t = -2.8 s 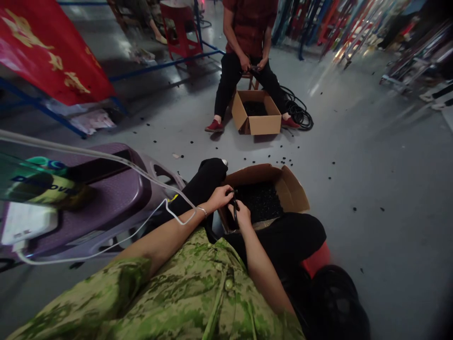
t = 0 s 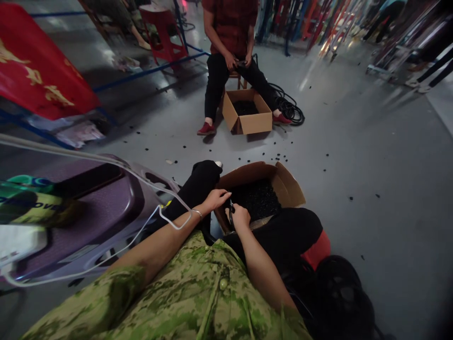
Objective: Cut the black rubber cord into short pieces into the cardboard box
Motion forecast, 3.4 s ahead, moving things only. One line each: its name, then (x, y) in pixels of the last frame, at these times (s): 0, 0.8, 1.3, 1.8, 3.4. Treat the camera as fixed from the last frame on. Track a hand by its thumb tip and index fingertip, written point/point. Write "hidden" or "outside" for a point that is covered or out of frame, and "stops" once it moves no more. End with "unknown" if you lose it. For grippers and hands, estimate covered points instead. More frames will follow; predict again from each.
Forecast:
right hand: (227, 209)/(229, 210) (224, 209)/(227, 205) (226, 205)/(229, 199) (227, 202)/(228, 198) (230, 203)/(231, 205)

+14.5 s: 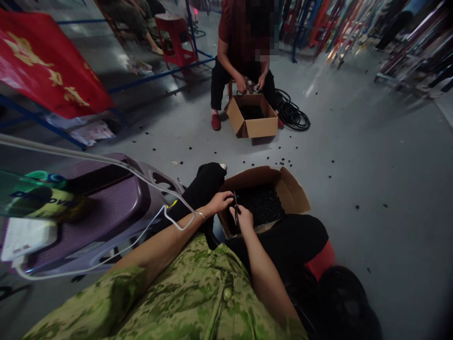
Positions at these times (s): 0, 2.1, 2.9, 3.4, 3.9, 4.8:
left hand: (232, 200)/(235, 200) (234, 200)/(236, 201) (233, 200)/(234, 202) (233, 198)/(233, 198) (234, 201)/(235, 202) (235, 193)/(244, 193)

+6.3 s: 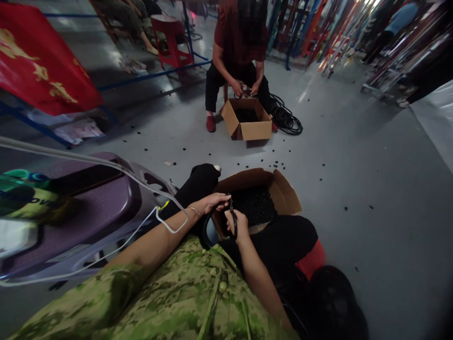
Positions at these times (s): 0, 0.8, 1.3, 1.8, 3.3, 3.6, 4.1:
black-handled scissors: (232, 213) (242, 209) (243, 207) (244, 204) hidden (253, 203) (251, 203)
black rubber cord: (226, 202) (228, 202) (232, 205) (233, 207) (230, 189) (227, 190) (239, 197)
left hand: (233, 196)/(229, 202) (229, 197)/(233, 202) (233, 208)/(232, 207) (235, 208)/(230, 209) (225, 213)/(215, 215) (221, 206)/(218, 204) (238, 203)/(240, 202)
right hand: (225, 210)/(225, 215) (239, 203)/(238, 202) (234, 205)/(238, 201) (233, 205)/(238, 199) unknown

